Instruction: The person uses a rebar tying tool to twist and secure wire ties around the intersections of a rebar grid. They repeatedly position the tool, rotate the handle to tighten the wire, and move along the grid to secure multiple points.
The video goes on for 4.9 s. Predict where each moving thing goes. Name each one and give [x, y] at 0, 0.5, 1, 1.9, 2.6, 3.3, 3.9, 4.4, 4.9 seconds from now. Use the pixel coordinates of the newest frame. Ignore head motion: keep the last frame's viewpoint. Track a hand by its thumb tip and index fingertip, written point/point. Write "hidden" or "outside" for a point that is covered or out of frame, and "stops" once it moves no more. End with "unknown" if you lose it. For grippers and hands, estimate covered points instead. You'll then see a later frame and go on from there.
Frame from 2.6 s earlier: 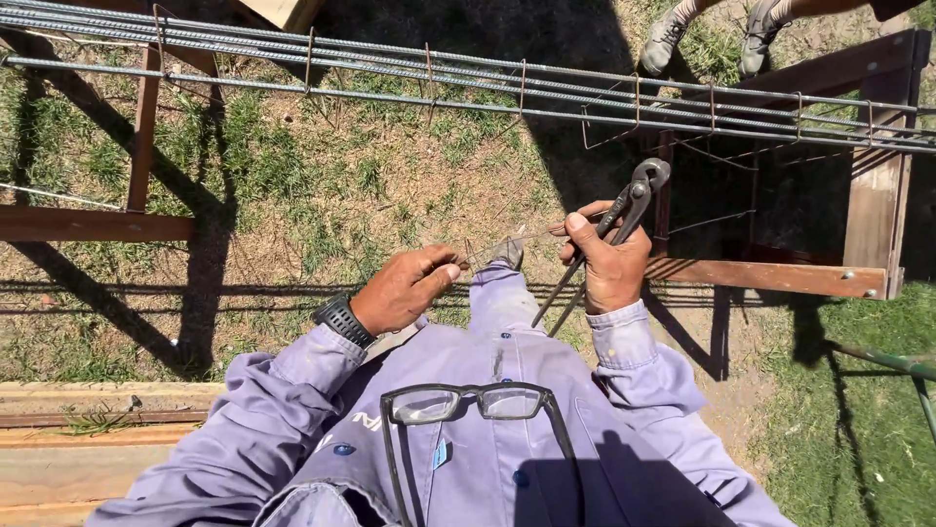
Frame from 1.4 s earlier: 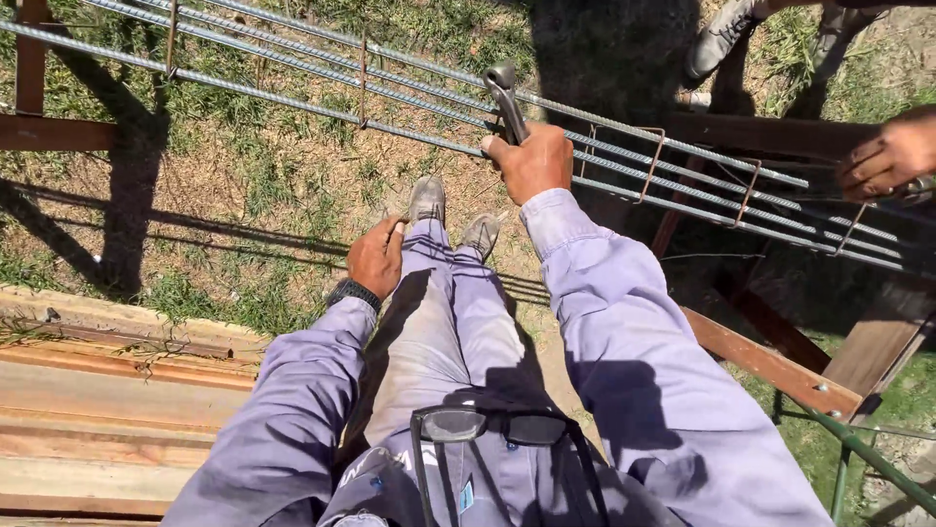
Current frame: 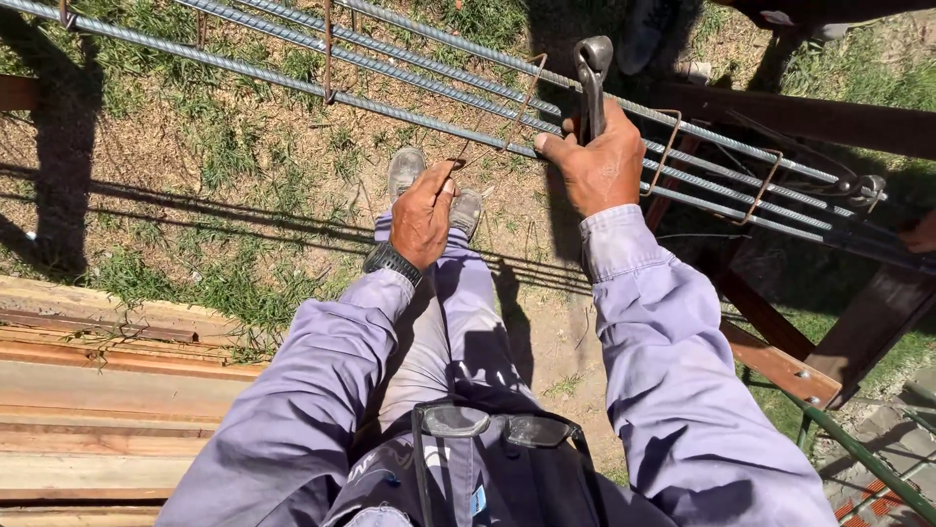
long steel tying pincers: [592, 105] [575, 127] [588, 131] [591, 128] [590, 130] [587, 142] [533, 194] [536, 189] [545, 174]
thin tie wire: [456, 158] [450, 164] [451, 168] [467, 157] [494, 159] [501, 154] [501, 164] [506, 165] [508, 162]
left hand: [448, 182]/[457, 160] [444, 178]/[454, 163] [443, 182]/[453, 169] [464, 174]/[468, 159] [500, 164]/[503, 151] [499, 160]/[502, 150] [497, 165]/[487, 171] [500, 170]/[490, 164] [503, 160]/[488, 166]
right hand: [541, 140]/[570, 128] [565, 143]/[581, 138] [563, 142]/[586, 145] [564, 137]/[587, 152] [562, 135]/[585, 153] [554, 123]/[540, 111] [500, 189]/[505, 185] [525, 188]/[526, 179] [512, 176]/[517, 173]

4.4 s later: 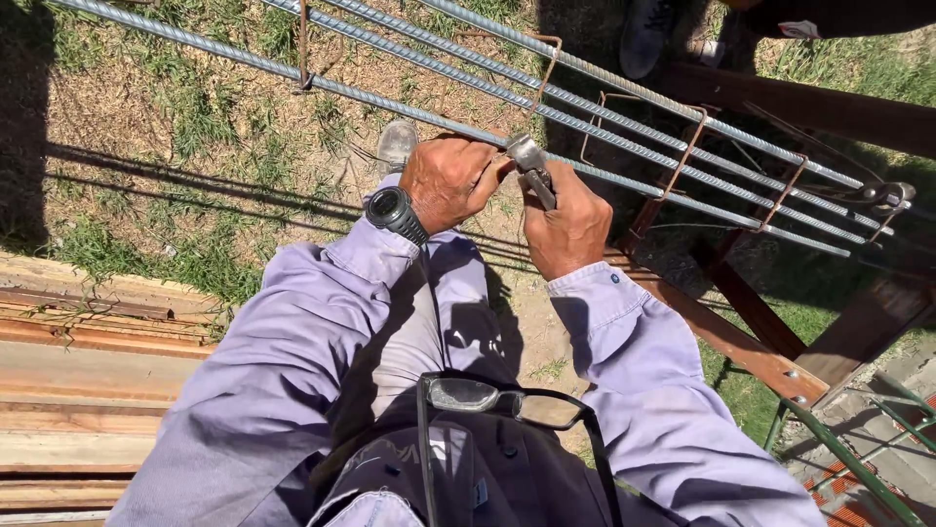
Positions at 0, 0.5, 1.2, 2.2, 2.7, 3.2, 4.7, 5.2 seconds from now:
long steel tying pincers: [543, 187] [556, 174] [565, 174] [544, 186] [539, 176] [522, 155] [528, 150] [571, 207]
thin tie wire: [510, 158] [514, 156] [514, 163] [511, 155] [493, 165] [484, 172] [505, 175] [509, 174]
left hand: [503, 163]/[492, 156] [507, 152]/[490, 157] [508, 161]/[494, 167] [507, 151]/[490, 170] [500, 176]/[509, 158] [485, 193]/[479, 149] [508, 195]/[516, 176] [500, 191]/[506, 167]
right hand: [531, 185]/[533, 176] [518, 174]/[524, 171] [524, 156]/[525, 135] [528, 129]/[524, 148] [497, 154]/[512, 154] [492, 145]/[511, 152] [505, 143]/[509, 154] [545, 182]/[545, 155]

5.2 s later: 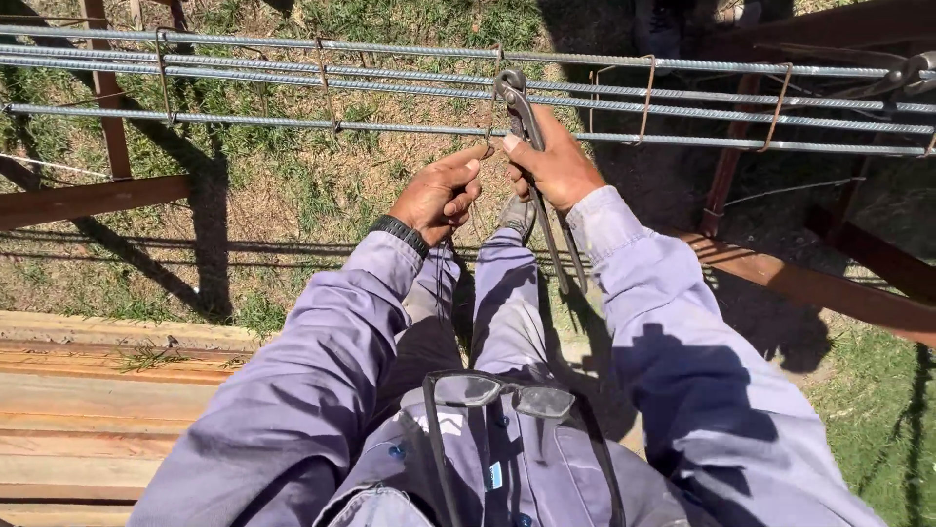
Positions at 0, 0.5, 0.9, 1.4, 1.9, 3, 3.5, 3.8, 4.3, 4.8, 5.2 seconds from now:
long steel tying pincers: [537, 161] [514, 238] [502, 220] [495, 225] [498, 200] [496, 207] [491, 219] [510, 209] [491, 260] [666, 307] [677, 425]
thin tie wire: [486, 151] [482, 159] [476, 166] [476, 174] hidden hidden hidden hidden hidden [461, 251] [408, 218]
left hand: [477, 163]/[486, 148] [476, 162]/[484, 148] [479, 158]/[485, 149] [481, 161]/[484, 153] [489, 95]/[485, 147] [535, 217]/[513, 225] [517, 205]/[504, 234] [541, 202]/[529, 212] [527, 242]/[511, 238] [465, 315]/[436, 294] [378, 239]/[381, 264]
right hand: [502, 144]/[508, 127] [521, 282]/[517, 256] [508, 262]/[504, 235] [463, 284]/[476, 281] [506, 253]/[512, 240] [469, 294]/[477, 296] [470, 290]/[481, 309] [516, 293]/[538, 280] [456, 357]/[478, 351] [548, 499]/[562, 526] [635, 372]/[587, 353]

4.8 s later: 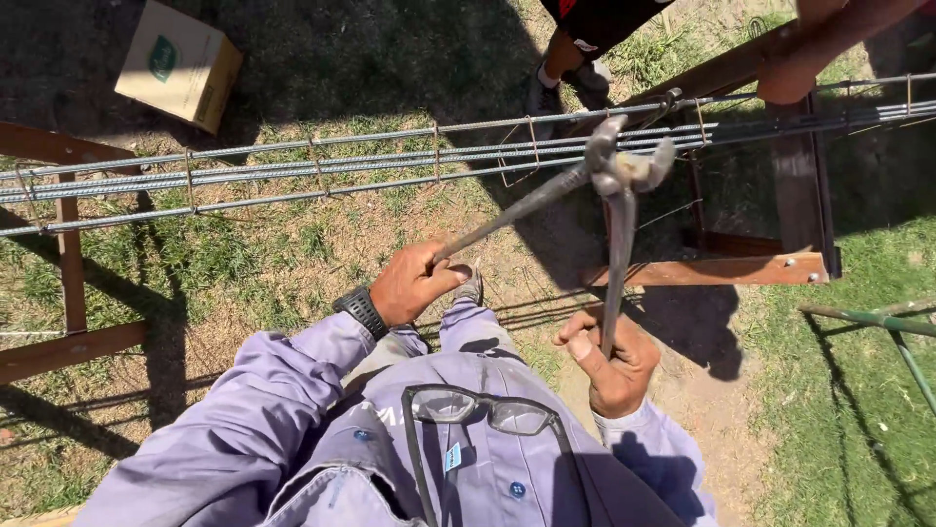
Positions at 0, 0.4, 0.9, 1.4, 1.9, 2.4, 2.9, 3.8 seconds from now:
long steel tying pincers: [585, 205] [606, 227] [542, 207] [581, 217] [578, 227] [647, 249] [671, 259] [708, 206]
thin tie wire: [453, 234] [414, 217] [458, 219] [483, 244] [495, 262] [516, 276] [581, 274] [670, 207]
left hand: [467, 277]/[441, 275] [396, 236]/[398, 258] [438, 254]/[450, 260] [461, 275]/[488, 267] [469, 285]/[481, 291] [462, 277]/[453, 295] [516, 314]/[510, 352] [570, 280]/[557, 297]
right hand: [562, 337]/[577, 361] [574, 195]/[551, 221] [513, 185]/[506, 179] [563, 185]/[551, 186] [561, 196]/[552, 203] [631, 218]/[617, 224] [672, 227]/[664, 230] [699, 184]/[685, 191]

